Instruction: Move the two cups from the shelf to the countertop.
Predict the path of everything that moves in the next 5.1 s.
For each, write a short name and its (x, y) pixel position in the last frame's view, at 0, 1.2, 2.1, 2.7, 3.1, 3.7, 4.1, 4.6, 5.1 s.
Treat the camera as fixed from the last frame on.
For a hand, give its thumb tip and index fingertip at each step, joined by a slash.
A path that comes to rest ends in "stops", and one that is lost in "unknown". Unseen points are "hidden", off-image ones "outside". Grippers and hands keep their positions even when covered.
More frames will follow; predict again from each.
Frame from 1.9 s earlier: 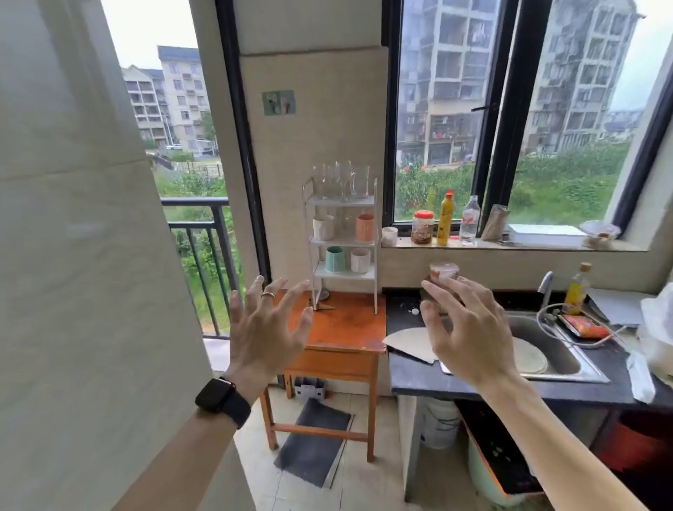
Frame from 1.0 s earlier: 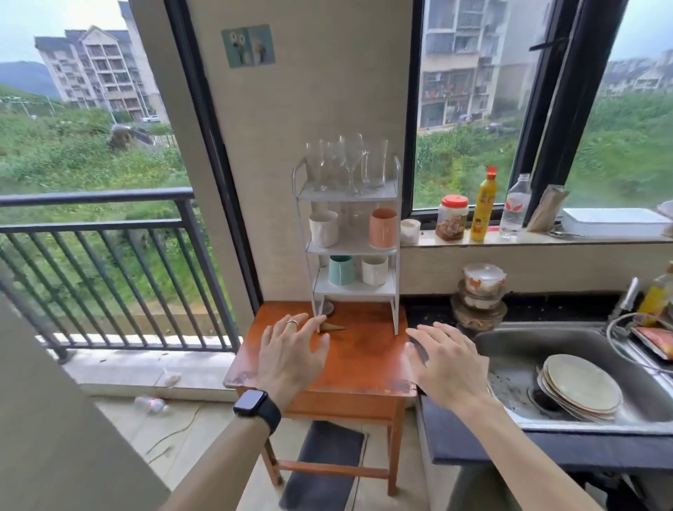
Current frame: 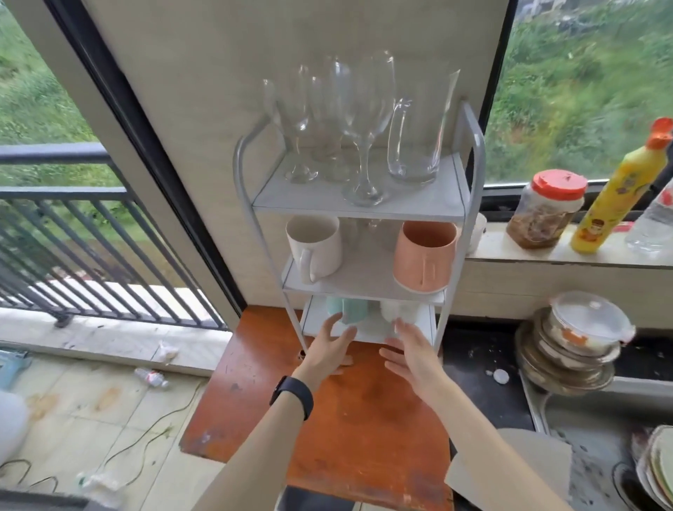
mint green mug: (349, 309) (491, 474) hidden hidden hidden hidden hidden hidden hidden
white ceramic mug: (400, 311) outside hidden hidden hidden hidden hidden hidden hidden
left hand: (357, 323)/(342, 313) (475, 484)/(480, 506) unknown
right hand: (396, 317)/(392, 321) outside unknown

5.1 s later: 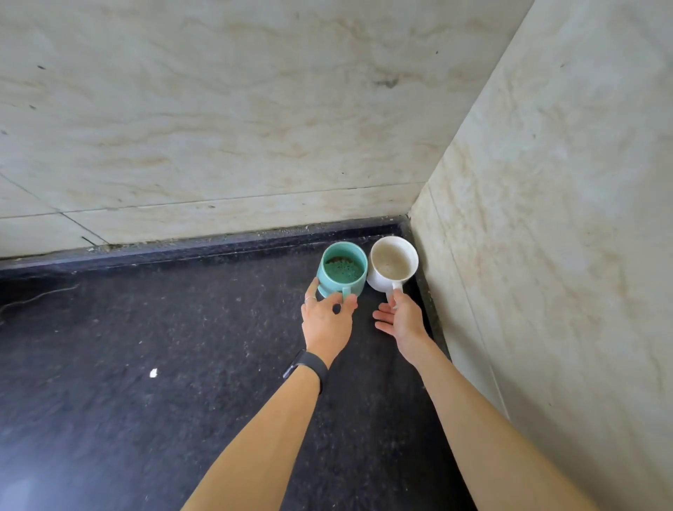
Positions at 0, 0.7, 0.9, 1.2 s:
mint green mug: (343, 269) (339, 251) (342, 261) (342, 261)
white ceramic mug: (392, 263) (386, 244) (391, 254) (391, 254)
left hand: (351, 296)/(351, 306) (351, 279)/(343, 286) (333, 316)/(327, 303) (226, 424)/(215, 385)
right hand: (394, 292)/(383, 303) (387, 276)/(393, 274) (381, 326)/(394, 304) (302, 393)/(298, 360)

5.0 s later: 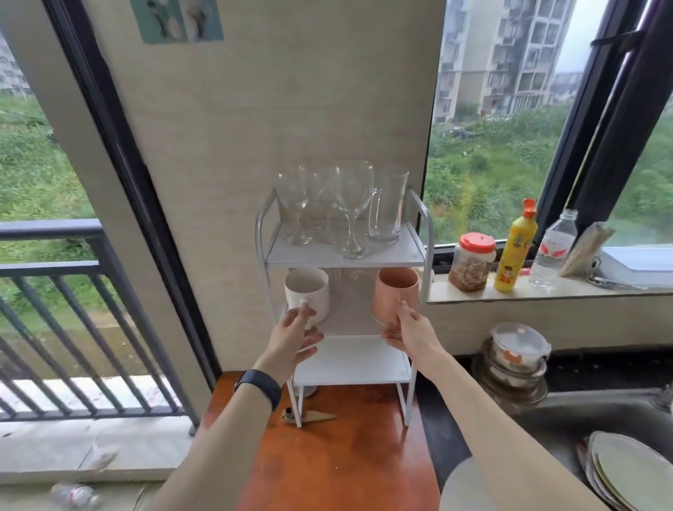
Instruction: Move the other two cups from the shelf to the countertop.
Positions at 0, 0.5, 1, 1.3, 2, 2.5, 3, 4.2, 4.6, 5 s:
white ceramic mug: (307, 294) (313, 325) (457, 383) outside hidden hidden hidden hidden hidden hidden
salmon pink mug: (395, 295) (383, 334) (534, 435) outside hidden hidden hidden hidden hidden hidden
left hand: (307, 304)/(317, 316) (312, 350)/(319, 350) (460, 425)/(465, 426) outside unknown
right hand: (401, 301)/(389, 319) (390, 354)/(376, 363) (559, 477)/(528, 483) outside unknown

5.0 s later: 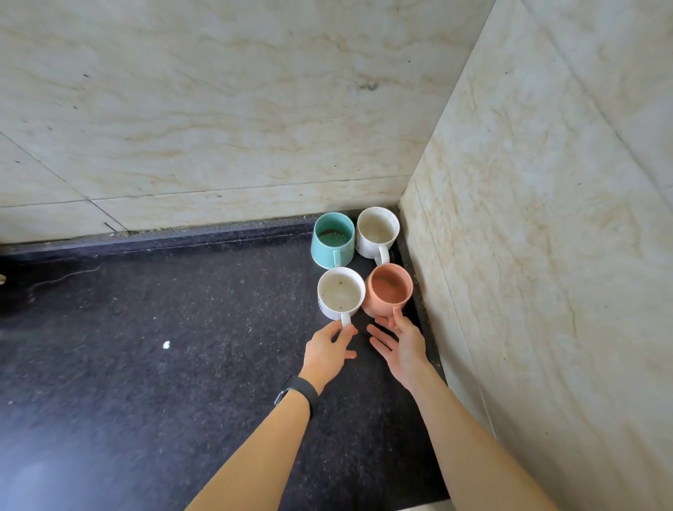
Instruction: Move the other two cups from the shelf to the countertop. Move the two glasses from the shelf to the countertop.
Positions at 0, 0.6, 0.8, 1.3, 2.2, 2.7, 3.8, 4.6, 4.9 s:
left hand: (350, 324)/(354, 322) (340, 351)/(329, 327) (294, 360)/(281, 318) outside unknown
right hand: (393, 310)/(378, 320) (394, 335)/(399, 328) (367, 346)/(362, 339) outside unknown

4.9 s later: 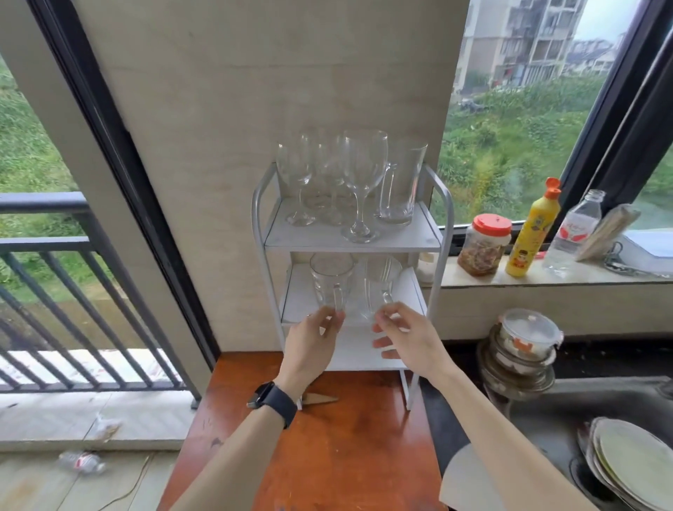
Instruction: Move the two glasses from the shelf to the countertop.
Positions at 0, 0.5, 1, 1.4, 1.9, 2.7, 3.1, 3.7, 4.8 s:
grid-patterned glass cup: (331, 279) (332, 281) (342, 290) (490, 349) outside hidden hidden hidden hidden
ribbed glass cup: (381, 283) (381, 287) (390, 300) (562, 380) hidden hidden hidden hidden hidden
left hand: (340, 310)/(339, 313) (348, 289)/(354, 297) (348, 307)/(358, 325) (491, 374)/(495, 401) outside unknown
right hand: (377, 313)/(374, 317) (386, 288)/(375, 308) (398, 309)/(387, 327) (567, 399)/(547, 422) unknown

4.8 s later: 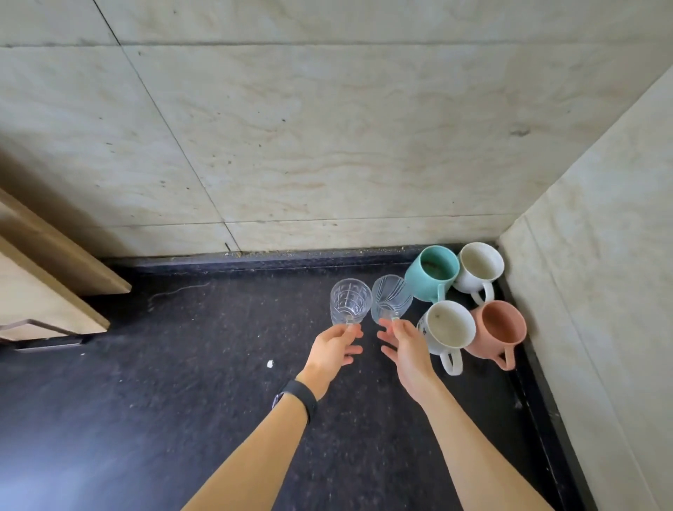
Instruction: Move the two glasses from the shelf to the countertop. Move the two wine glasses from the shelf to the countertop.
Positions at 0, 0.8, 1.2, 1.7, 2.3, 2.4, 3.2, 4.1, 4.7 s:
grid-patterned glass cup: (350, 301) (353, 261) (354, 265) (354, 265) hidden hidden hidden hidden hidden
ribbed glass cup: (390, 298) (391, 255) (394, 258) (394, 258) hidden hidden hidden hidden hidden
left hand: (354, 326)/(361, 328) (361, 280)/(369, 286) (363, 295)/(349, 291) (279, 334)/(268, 289) unknown
right hand: (394, 321)/(380, 324) (394, 280)/(383, 286) (398, 292)/(400, 285) (392, 320)/(382, 289) unknown

